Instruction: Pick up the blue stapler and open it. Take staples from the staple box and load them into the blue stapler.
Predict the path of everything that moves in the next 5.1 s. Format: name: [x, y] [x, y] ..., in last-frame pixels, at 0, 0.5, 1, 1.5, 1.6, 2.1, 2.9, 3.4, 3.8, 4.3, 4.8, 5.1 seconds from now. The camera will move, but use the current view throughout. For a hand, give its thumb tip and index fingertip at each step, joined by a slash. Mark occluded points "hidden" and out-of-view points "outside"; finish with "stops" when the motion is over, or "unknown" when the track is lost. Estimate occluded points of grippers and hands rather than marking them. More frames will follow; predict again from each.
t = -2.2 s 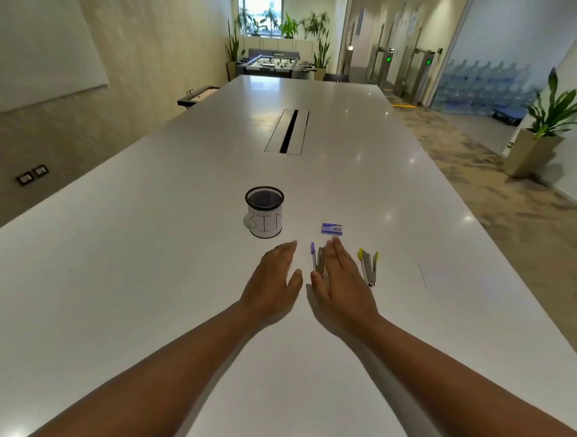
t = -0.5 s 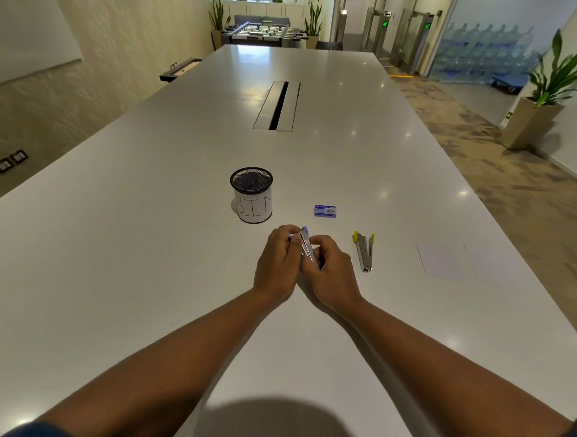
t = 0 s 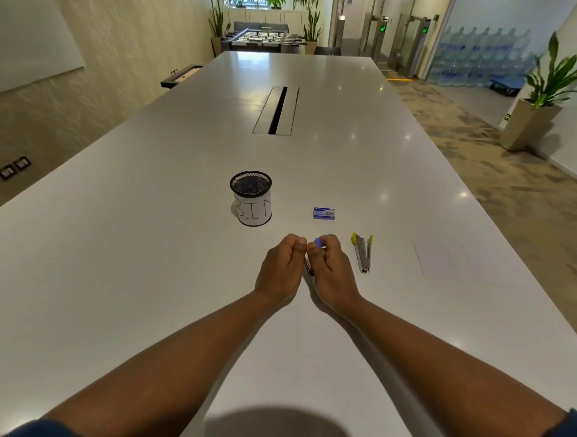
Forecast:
blue stapler: [311, 257] [308, 262] [310, 264] [315, 272] [315, 273] [315, 276] [312, 283] stops
left hand: [301, 239]/[303, 255] [274, 226]/[282, 236] [276, 239]/[285, 234] [295, 240]/[295, 238] [295, 240]/[296, 238] [302, 246]/[311, 245] [306, 243]/[313, 239] [312, 243]/[313, 240] [314, 243]/[313, 241] [308, 235]/[309, 229] [316, 212]/[314, 200] [326, 215]/[324, 204]
right hand: [313, 241]/[314, 250] [326, 239]/[331, 246] [321, 277]/[333, 280] [325, 285]/[332, 291] [324, 285]/[330, 290] [311, 283]/[324, 281] [307, 278]/[309, 244] [309, 278]/[313, 256] [310, 276]/[317, 265] [321, 246]/[320, 240] [339, 214]/[337, 206] [334, 223]/[333, 208]

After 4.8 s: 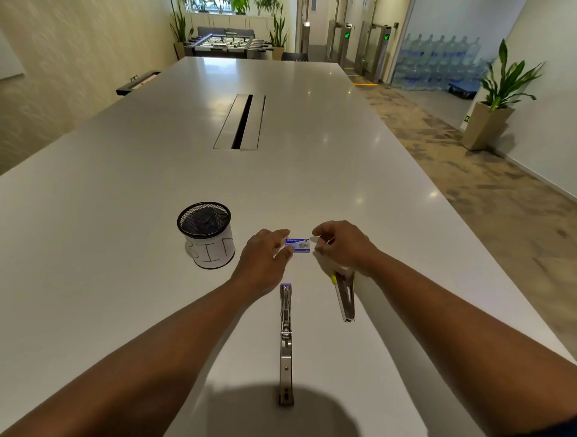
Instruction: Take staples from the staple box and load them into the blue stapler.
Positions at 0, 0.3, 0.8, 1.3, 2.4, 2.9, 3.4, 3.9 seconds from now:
strip of silver staples: hidden hidden hidden hidden hidden hidden [310, 242] [306, 266]
left hand: [288, 245]/[286, 230] [299, 248]/[297, 234] [292, 248]/[294, 236] stops
right hand: [315, 246]/[312, 235] [310, 257]/[308, 238] [309, 256]/[308, 245] [320, 245]/[312, 244] [311, 254]/[313, 244] [312, 251]/[313, 240] [310, 250]/[306, 242] [307, 274]/[300, 265]

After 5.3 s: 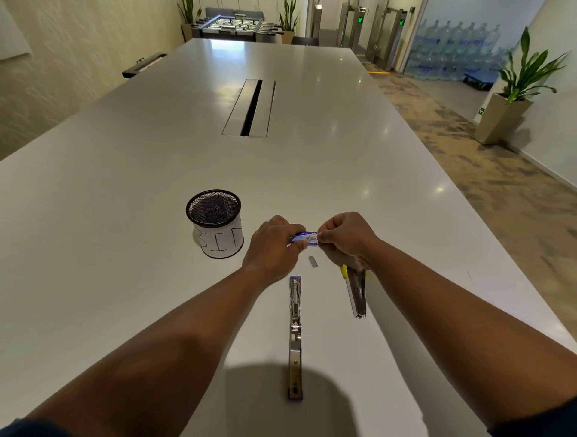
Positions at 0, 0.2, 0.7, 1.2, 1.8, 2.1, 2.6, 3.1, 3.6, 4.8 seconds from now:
blue stapler: [296, 336] [296, 336] [296, 336] [296, 336] [295, 336] [296, 333] [296, 335] [295, 331] [299, 330] [301, 315]
strip of silver staples: [313, 261] [313, 261] [308, 259] [303, 257] [292, 273] [298, 279] [298, 292] hidden hidden hidden
left hand: [304, 239]/[305, 228] [304, 239]/[305, 227] [301, 239]/[299, 222] [298, 259]/[305, 253] [288, 267]/[295, 263] [294, 277]/[299, 275] [294, 292]/[301, 288] [294, 306]/[297, 282] [290, 278]/[292, 280] [295, 297]/[299, 288]
right hand: [323, 237]/[322, 239] [324, 238]/[322, 239] [311, 266]/[320, 262] [305, 267]/[311, 270] [290, 315]/[303, 315] [287, 321]/[306, 314] [288, 319]/[307, 313] [289, 319]/[309, 314] [292, 318]/[301, 313] [295, 343]/[295, 297]

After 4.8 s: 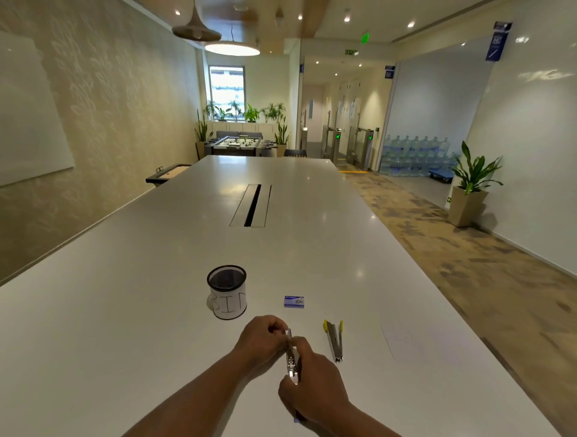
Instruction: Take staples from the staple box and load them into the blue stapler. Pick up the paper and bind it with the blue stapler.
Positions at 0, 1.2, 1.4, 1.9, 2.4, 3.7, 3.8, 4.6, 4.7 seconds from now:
blue stapler: [292, 362] [287, 340] [288, 337] [284, 344] [284, 355] stops
left hand: [286, 346]/[290, 338] [282, 333]/[282, 328] [285, 331]/[289, 328] [281, 324]/[290, 337] [276, 315]/[284, 345] [272, 320]/[279, 347] stops
right hand: [286, 377]/[286, 341] [282, 355]/[285, 348] [279, 347]/[281, 327] [275, 350]/[285, 321] [270, 354]/[286, 360] [271, 357]/[284, 356] [272, 361]/[283, 357] [274, 358]/[285, 362] [273, 359]/[285, 364]

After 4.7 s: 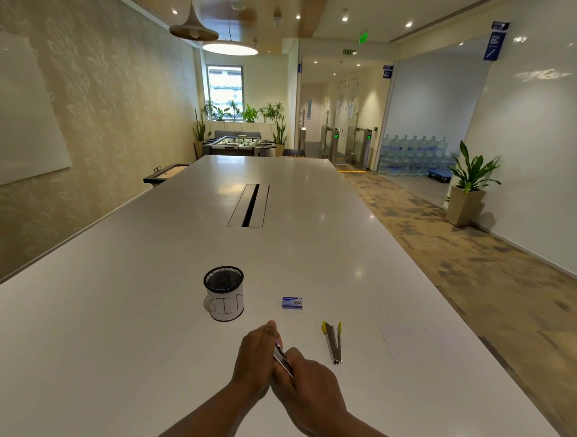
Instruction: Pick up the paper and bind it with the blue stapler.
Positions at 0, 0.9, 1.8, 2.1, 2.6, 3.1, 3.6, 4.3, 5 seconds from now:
blue stapler: [282, 360] [410, 353] [461, 357] [412, 336] [336, 320] [326, 316] [326, 325] stops
small sheet of white paper: [403, 343] hidden [406, 334] [365, 318] [296, 326] [292, 327] [294, 327] [287, 320] [285, 324]
left hand: [270, 321]/[278, 349] [385, 342]/[382, 327] [405, 339]/[404, 331] [369, 322]/[365, 308] [293, 298]/[298, 301] [294, 312]/[295, 310] [300, 309]/[301, 309] [292, 301]/[298, 303] [297, 305]/[287, 306]
right hand: [270, 363]/[283, 368] [403, 358]/[413, 375] [439, 362]/[443, 368] [387, 323]/[386, 332] [314, 319]/[316, 311] [302, 308]/[298, 309] [308, 305]/[298, 312] [306, 317]/[302, 315] [299, 310]/[306, 319]

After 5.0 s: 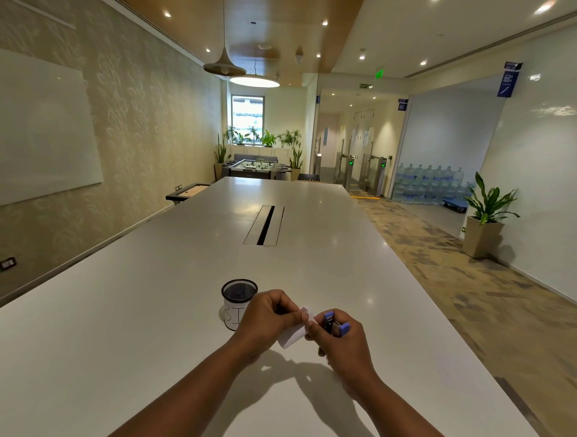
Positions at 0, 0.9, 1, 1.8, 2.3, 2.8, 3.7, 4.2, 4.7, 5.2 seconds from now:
blue stapler: [334, 331] [332, 330] [332, 329] [338, 330] [336, 330] [334, 332] [336, 339] [339, 343] [340, 335] [329, 363]
small sheet of white paper: [295, 331] [293, 332] [293, 332] [300, 318] [304, 305] [307, 302] [312, 306] [311, 303] [305, 314] [300, 312]
left hand: [306, 315]/[297, 316] [303, 313]/[303, 312] [303, 314]/[303, 313] [314, 334]/[299, 306] [319, 322]/[310, 307] [309, 317]/[303, 308] [281, 297]/[276, 291] [298, 311]/[302, 305] [296, 312]/[296, 302] [296, 320]/[291, 303]
right hand: [308, 319]/[314, 328] [310, 325]/[312, 322] [309, 326]/[311, 324] [316, 321]/[322, 329] [317, 313]/[320, 320] [314, 318]/[318, 322] [319, 327]/[321, 327] [332, 308]/[321, 311] [322, 324]/[320, 319] [314, 337]/[316, 337]

